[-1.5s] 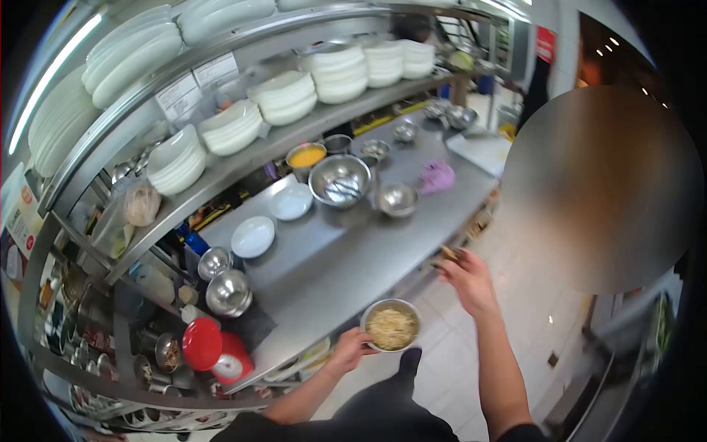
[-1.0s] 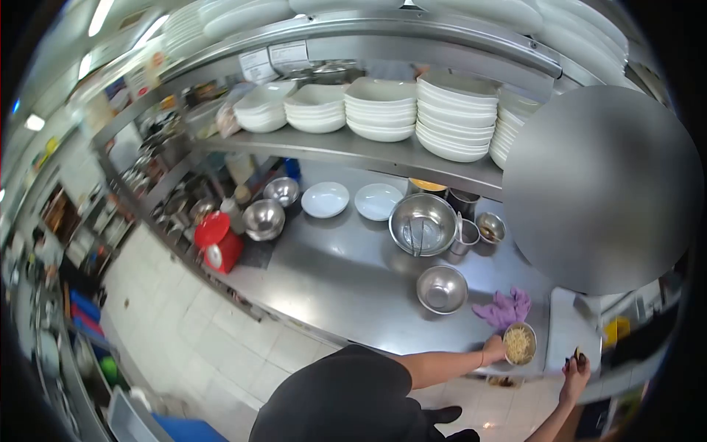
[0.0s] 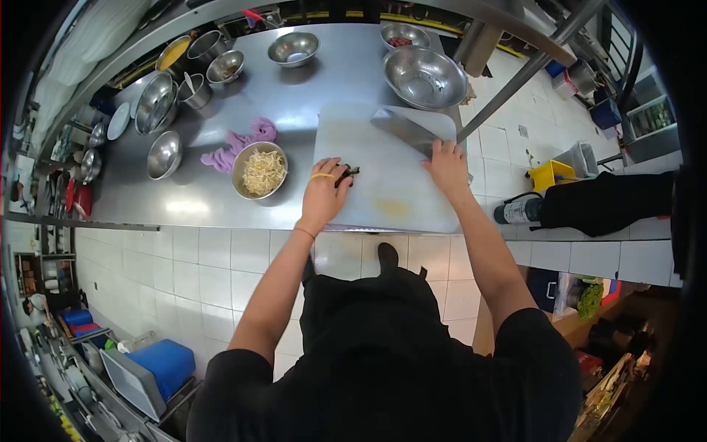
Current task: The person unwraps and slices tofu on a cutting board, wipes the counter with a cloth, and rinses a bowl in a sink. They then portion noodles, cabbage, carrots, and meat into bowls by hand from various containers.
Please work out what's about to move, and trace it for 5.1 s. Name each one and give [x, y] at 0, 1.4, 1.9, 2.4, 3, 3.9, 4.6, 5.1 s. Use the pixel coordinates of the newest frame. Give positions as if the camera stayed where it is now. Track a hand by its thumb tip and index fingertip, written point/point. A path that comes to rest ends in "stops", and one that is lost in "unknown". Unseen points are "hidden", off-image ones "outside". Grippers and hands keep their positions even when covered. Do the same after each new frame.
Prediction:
steel cleaver: [411, 133] [355, 160] [342, 155] [346, 151] [347, 151] [339, 151] [324, 157] [322, 155]
left hand: [347, 178]/[346, 167] [345, 178]/[350, 173] [342, 183]/[347, 180] [339, 180]/[343, 176] [338, 183]/[344, 174] [334, 177]/[338, 177] [324, 185]/[332, 181] [322, 189]/[327, 186]
right hand: [425, 159]/[435, 140] [378, 187]/[379, 181] [364, 190]/[367, 184] [363, 174]/[368, 171] [371, 187]/[372, 177] [354, 183]/[358, 176] [352, 184]/[350, 176] [346, 191]/[347, 181]

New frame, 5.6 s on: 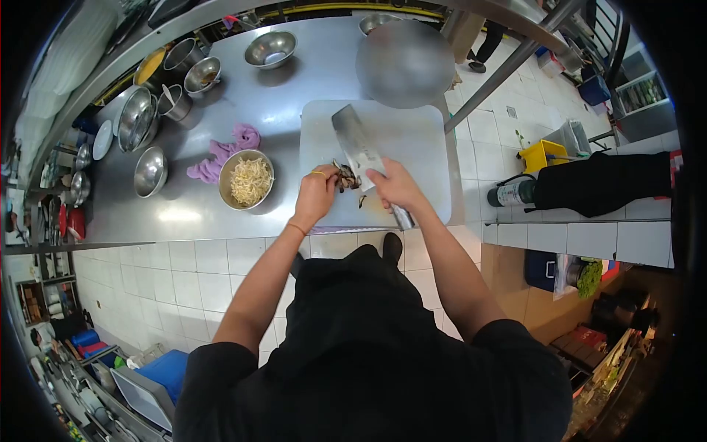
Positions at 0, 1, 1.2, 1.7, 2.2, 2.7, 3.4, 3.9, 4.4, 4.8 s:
steel bowl of bean sprouts: [246, 179] [246, 179] [246, 179] [246, 179] [246, 179] [246, 179] [257, 184] [252, 121] [252, 69] [252, 69]
dark mushrooms: [346, 177] [346, 177] [349, 177] [302, 173] [260, 171] [252, 67] stops
steel cleaver: [360, 149] [387, 160] [393, 205] [351, 204] [322, 146] [257, 155] [322, 144] stops
purple cloth: [223, 152] [223, 152] [223, 152] [223, 152] [223, 152] [223, 152] [223, 152] [223, 152] [215, 160] [222, 208]
small steel bowl: [270, 50] [270, 50] [270, 50] [270, 50] [270, 50] [270, 50] [276, 82] [284, 119] [196, 223] [176, 223]
left hand: [333, 176]/[336, 170] [340, 162]/[336, 156] [350, 172]/[340, 157] [342, 161]/[330, 149] [241, 162]/[240, 156] [238, 197]/[242, 178] [231, 189]/[228, 191] [222, 50]/[229, 50] [174, 183]/[178, 190] [168, 226]/[168, 219]
right hand: [365, 171]/[370, 170] [395, 180]/[395, 187] [401, 221]/[401, 227] [344, 211]/[349, 219] [331, 162]/[334, 171] [265, 171]/[268, 179] [310, 92]/[320, 93] [306, 102]/[310, 103] [216, 143]/[222, 132] [208, 200]/[209, 189]

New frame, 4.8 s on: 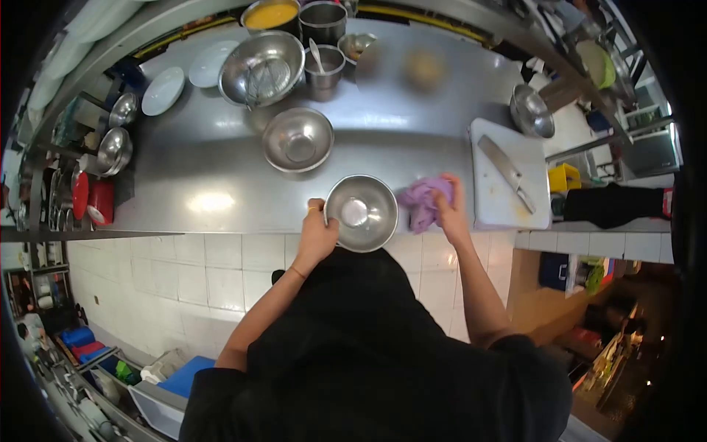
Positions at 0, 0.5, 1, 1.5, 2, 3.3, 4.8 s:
steel cleaver: [503, 166] [503, 166] [503, 166] [512, 169] [536, 136] [474, 202] [499, 169]
purple cloth: [426, 201] [417, 199] [331, 228] [502, 171] [550, 186] [469, 189] [438, 170]
small steel bowl: [360, 212] [391, 164] [304, 140] [353, 129] [353, 129] [353, 129] [325, 124]
left hand: [334, 215]/[327, 205] [351, 157]/[350, 149] [281, 151]/[276, 144] [540, 197]/[546, 196] [560, 130]/[559, 127] [470, 226]/[460, 239] [298, 132]/[290, 126]
right hand: [425, 191]/[425, 180] [426, 202]/[414, 191] [371, 219]/[366, 214] [506, 191]/[514, 178] [553, 195]/[553, 189] [491, 197]/[487, 193] [522, 186]/[522, 177]

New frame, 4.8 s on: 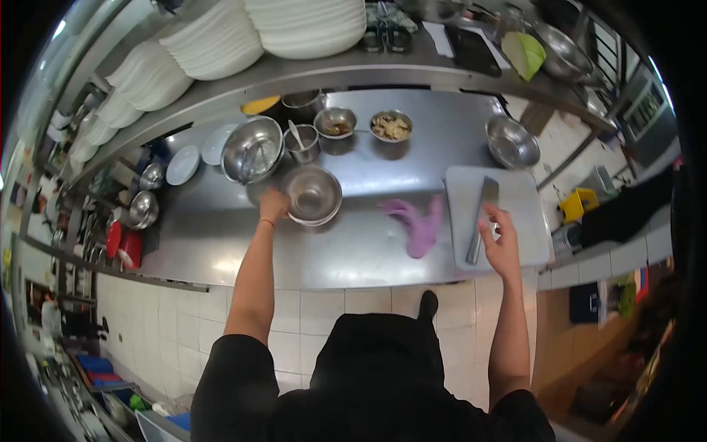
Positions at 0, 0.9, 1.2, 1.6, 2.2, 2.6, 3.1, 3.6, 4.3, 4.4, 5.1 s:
small steel bowl: [310, 193] [410, 406] outside outside outside outside outside outside outside outside outside
left hand: [286, 202]/[281, 197] [359, 398]/[358, 385] outside outside outside outside outside outside outside outside outside
right hand: [484, 220]/[486, 210] outside outside unknown

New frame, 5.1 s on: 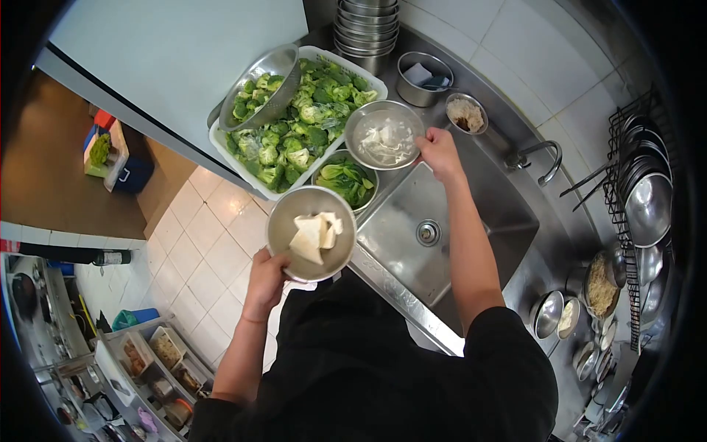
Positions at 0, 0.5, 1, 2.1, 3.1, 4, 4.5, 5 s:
small steel bowl: [312, 233] [293, 258] [236, 278] [167, 376] [208, 366] [174, 367] [177, 370] [178, 371]
steel bowl of tofu in water: [384, 135] [347, 179] [378, 175] stops
white tofu triangles: [314, 235] [294, 259] [255, 273] [175, 369] [213, 362] [176, 362] [179, 367] [180, 368]
pale meat slices: hidden hidden hidden hidden [171, 346] [194, 356] [197, 361] [195, 365]
left hand: [288, 254]/[295, 246] [271, 283]/[279, 274] [246, 294]/[251, 282] [190, 377]/[189, 373] [220, 354]/[223, 354] [185, 360]/[188, 358] [189, 364]/[191, 362] [191, 365]/[193, 365]
right hand: [415, 137]/[423, 144] [381, 173]/[390, 182] [392, 144]/[393, 134] [146, 342]/[146, 341] [174, 342]/[170, 348] [173, 368]/[174, 372] [168, 346]/[166, 354] [170, 351]/[167, 355]

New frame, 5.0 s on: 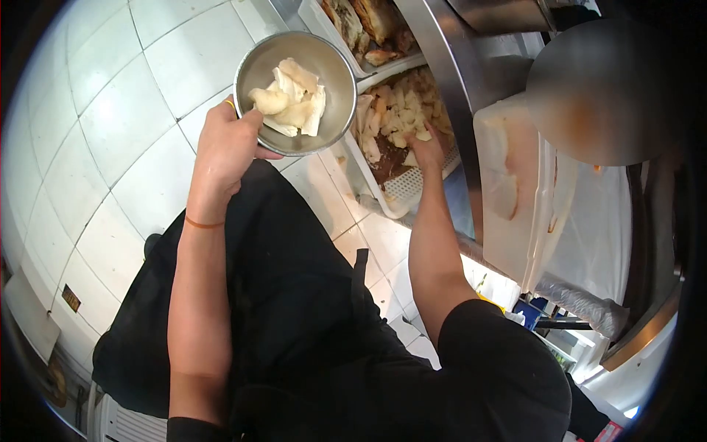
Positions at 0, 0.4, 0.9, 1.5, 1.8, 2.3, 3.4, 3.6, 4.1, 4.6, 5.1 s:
small steel bowl: [295, 94] [269, 58] hidden hidden hidden hidden hidden hidden hidden hidden hidden
white tofu triangles: [296, 108] [273, 73] hidden hidden hidden hidden hidden hidden hidden hidden hidden
pale meat slices: [284, 94] [273, 96] hidden hidden [638, 82] hidden hidden hidden hidden hidden hidden
left hand: [258, 109]/[265, 105] [243, 101]/[256, 95] unknown
right hand: [407, 134]/[424, 123] [393, 122]/[411, 103] unknown

